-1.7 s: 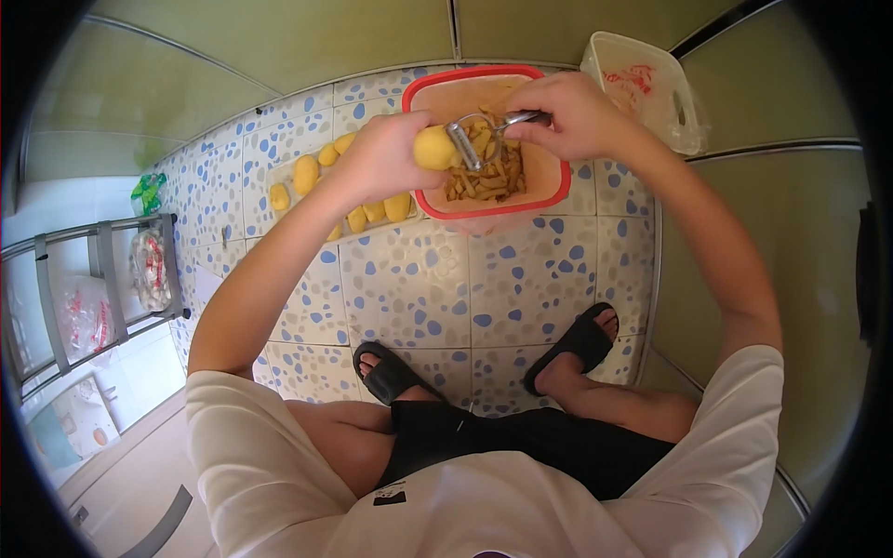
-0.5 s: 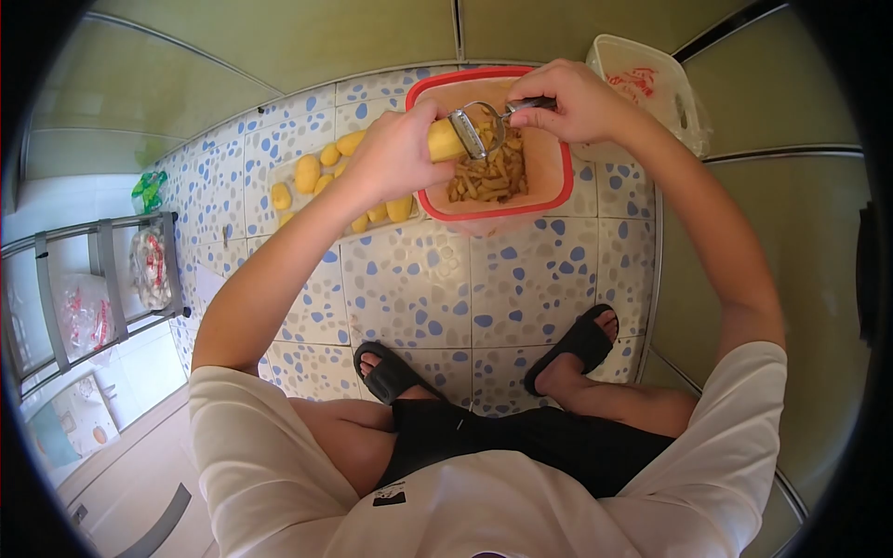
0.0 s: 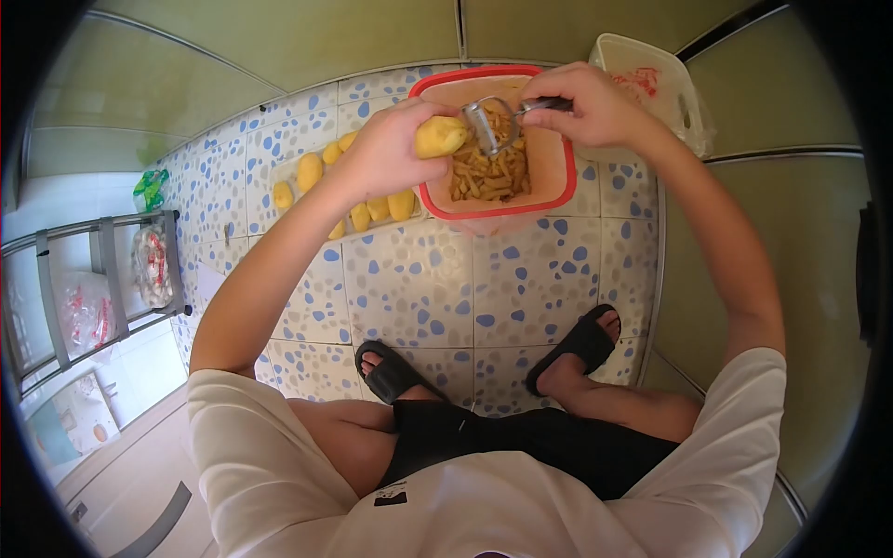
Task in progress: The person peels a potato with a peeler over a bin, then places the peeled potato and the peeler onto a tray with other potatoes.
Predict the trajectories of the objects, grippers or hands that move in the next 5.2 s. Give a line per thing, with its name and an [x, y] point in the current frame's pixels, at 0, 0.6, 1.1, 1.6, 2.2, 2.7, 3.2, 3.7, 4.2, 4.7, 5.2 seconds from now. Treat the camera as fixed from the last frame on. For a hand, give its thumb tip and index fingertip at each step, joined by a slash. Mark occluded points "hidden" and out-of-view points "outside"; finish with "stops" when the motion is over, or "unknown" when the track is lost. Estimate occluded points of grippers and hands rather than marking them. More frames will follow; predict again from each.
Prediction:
peeled yellow potato: [440, 137] [444, 137] [432, 143] [435, 134] [434, 135] [426, 141] [420, 137] [425, 151] [425, 135] [411, 136] [420, 139]
metal Y-shaped peeler: [513, 114] [492, 124] [533, 102] [496, 118] [483, 124] [508, 117] [528, 107] [491, 120] [493, 122] [521, 102] [498, 103]
left hand: [445, 156]/[448, 111] [448, 164]/[435, 131] [434, 165]/[436, 128] [432, 161]/[432, 116] [441, 165]/[448, 128] [435, 168]/[444, 135] [422, 168]/[436, 133] [430, 98]/[450, 128] [423, 90]/[446, 122] [409, 95]/[429, 124] [417, 104]/[433, 135]
right hand: [526, 122]/[525, 106] [513, 131]/[511, 110] [540, 108]/[539, 91] [513, 121]/[515, 106] [501, 133]/[496, 111] [519, 128]/[514, 109] [540, 109]/[540, 96] [505, 127]/[500, 107] [508, 127]/[505, 108] [537, 102]/[536, 86] [513, 105]/[515, 89]

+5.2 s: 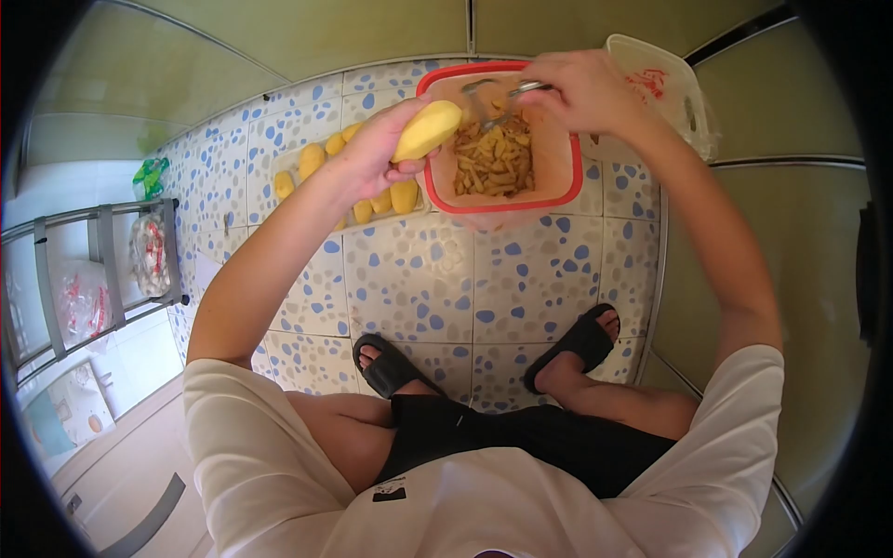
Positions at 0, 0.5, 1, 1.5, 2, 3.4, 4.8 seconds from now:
peeled yellow potato: [428, 131] [439, 130] [439, 129] [428, 133] [446, 136] [432, 124] [303, 191]
metal Y-shaped peeler: [508, 98] [493, 111] [476, 133] [540, 88] [486, 124] [535, 88] [350, 200]
left hand: [426, 96]/[442, 128] [429, 96]/[448, 113] [442, 91]/[461, 119] [421, 97]/[449, 118] [436, 103]/[459, 128] [425, 87]/[451, 108] [316, 186]/[291, 186]
right hand: [523, 100]/[525, 85] [506, 113]/[504, 98] [495, 136]/[496, 114] [550, 93]/[554, 83] [504, 123]/[509, 105] [544, 94]/[556, 88] [351, 215]/[362, 207]

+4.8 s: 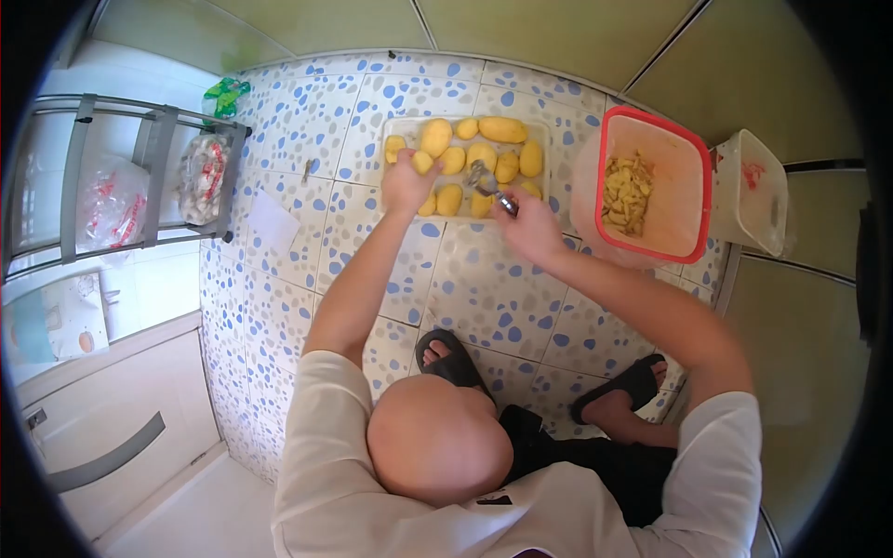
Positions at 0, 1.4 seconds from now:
metal Y-shaped peeler: [494, 193] [546, 164]
left hand: [443, 163]/[410, 154] [379, 175]/[375, 172]
right hand: [494, 208]/[502, 204] [541, 183]/[550, 176]

